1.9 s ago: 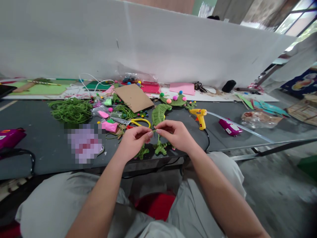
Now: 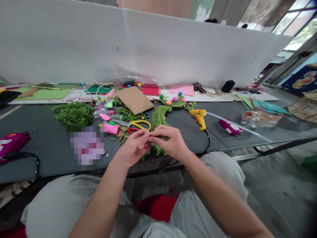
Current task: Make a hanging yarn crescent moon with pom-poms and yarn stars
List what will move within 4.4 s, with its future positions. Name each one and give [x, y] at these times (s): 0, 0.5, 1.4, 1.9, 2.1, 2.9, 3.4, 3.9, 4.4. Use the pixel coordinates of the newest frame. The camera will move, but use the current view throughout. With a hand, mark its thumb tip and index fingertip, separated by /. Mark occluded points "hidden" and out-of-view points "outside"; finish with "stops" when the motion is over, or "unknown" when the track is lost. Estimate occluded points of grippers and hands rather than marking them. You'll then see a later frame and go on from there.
short green yarn loop: [150, 136] [153, 133] stops
left hand: [151, 133]/[148, 137] [153, 137]/[155, 132] [152, 132]/[153, 138] [150, 131]/[150, 141] [153, 133]/[152, 134] [155, 136]/[155, 139] [155, 134]/[153, 138] stops
right hand: [149, 138]/[147, 138] [153, 132]/[153, 138] [155, 129]/[158, 136] [153, 132]/[156, 137] [154, 131]/[156, 136] [155, 131]/[157, 136] [157, 129]/[159, 135] [155, 130]/[158, 136] [155, 132]/[156, 132]

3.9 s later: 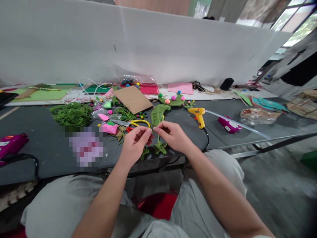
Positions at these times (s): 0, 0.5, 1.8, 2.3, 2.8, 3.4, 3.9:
short green yarn loop: [153, 130] [152, 131] [152, 134] [151, 135] [153, 135] [151, 151] [147, 157]
left hand: [152, 131]/[152, 134] [153, 131]/[152, 136] [152, 133]/[151, 138] [153, 134]/[152, 138] [152, 134]/[151, 138] [151, 139]/[151, 144] [150, 143]/[146, 151]
right hand: [154, 130]/[157, 135] [154, 131]/[154, 131] [155, 137]/[155, 133] [153, 136]/[155, 135] [156, 130]/[158, 132] [152, 139]/[147, 136] [153, 139]/[147, 143]

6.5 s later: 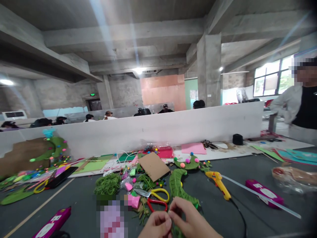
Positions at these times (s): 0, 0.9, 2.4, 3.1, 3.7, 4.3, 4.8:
short green yarn loop: [169, 216] [169, 212] [183, 194] [181, 163] [180, 163] [180, 165] [181, 166]
yellow hot glue gun: [217, 180] [217, 180] [217, 180] [211, 175] [197, 168] [192, 169] [191, 169]
left hand: [170, 221]/[170, 230] [168, 205]/[168, 214] [186, 197]/[183, 201] [183, 162]/[183, 164] [182, 164]/[180, 163] [182, 165]/[180, 166] [182, 166]/[181, 167]
right hand: [169, 215]/[172, 218] [172, 211]/[171, 215] [181, 191]/[184, 193] [215, 186]/[224, 188] [199, 174]/[204, 178] [192, 173]/[198, 180] [191, 173]/[199, 182]

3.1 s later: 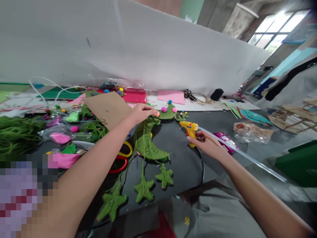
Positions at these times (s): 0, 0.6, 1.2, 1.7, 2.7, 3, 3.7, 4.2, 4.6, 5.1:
yellow hot glue gun: [190, 129] [178, 121] [171, 122] [170, 122] [194, 128] [199, 129] [197, 127] stops
left hand: [158, 112]/[157, 114] [156, 114]/[153, 112] [156, 114]/[152, 115] [156, 116]/[153, 117] [156, 115]/[153, 116] [157, 116]/[153, 116] [154, 117]/[151, 117] [156, 115]/[152, 116] [155, 118]/[152, 118] [152, 116]/[150, 117]
right hand: [189, 139]/[196, 140] [176, 127]/[180, 131] [167, 126]/[172, 133] [166, 126]/[173, 135] unknown

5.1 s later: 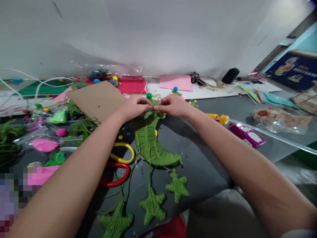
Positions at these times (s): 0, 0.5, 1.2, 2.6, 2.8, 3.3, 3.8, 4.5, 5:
short green yarn loop: [156, 104] [156, 105] [155, 108] [154, 107] [155, 111] [152, 111] stops
left hand: [155, 108]/[153, 110] [156, 114]/[152, 111] [158, 114]/[151, 110] [146, 106]/[146, 107] [148, 108]/[148, 110] [147, 109]/[149, 111] [149, 111]/[149, 113] stops
right hand: [154, 108]/[159, 112] [155, 108]/[160, 112] [155, 107]/[160, 113] [163, 109]/[161, 108] [166, 119]/[161, 116] [166, 122]/[156, 113] stops

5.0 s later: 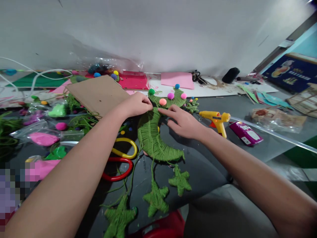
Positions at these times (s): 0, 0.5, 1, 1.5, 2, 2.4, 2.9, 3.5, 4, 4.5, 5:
right hand: [169, 120]/[159, 110] [169, 120]/[159, 109] [168, 120]/[159, 111] [168, 120]/[156, 111] [169, 118]/[160, 106] [169, 119]/[159, 112] [169, 120]/[159, 112] [168, 120]/[159, 112] [170, 117]/[160, 110] [174, 112]/[163, 108] [177, 107]/[174, 113]

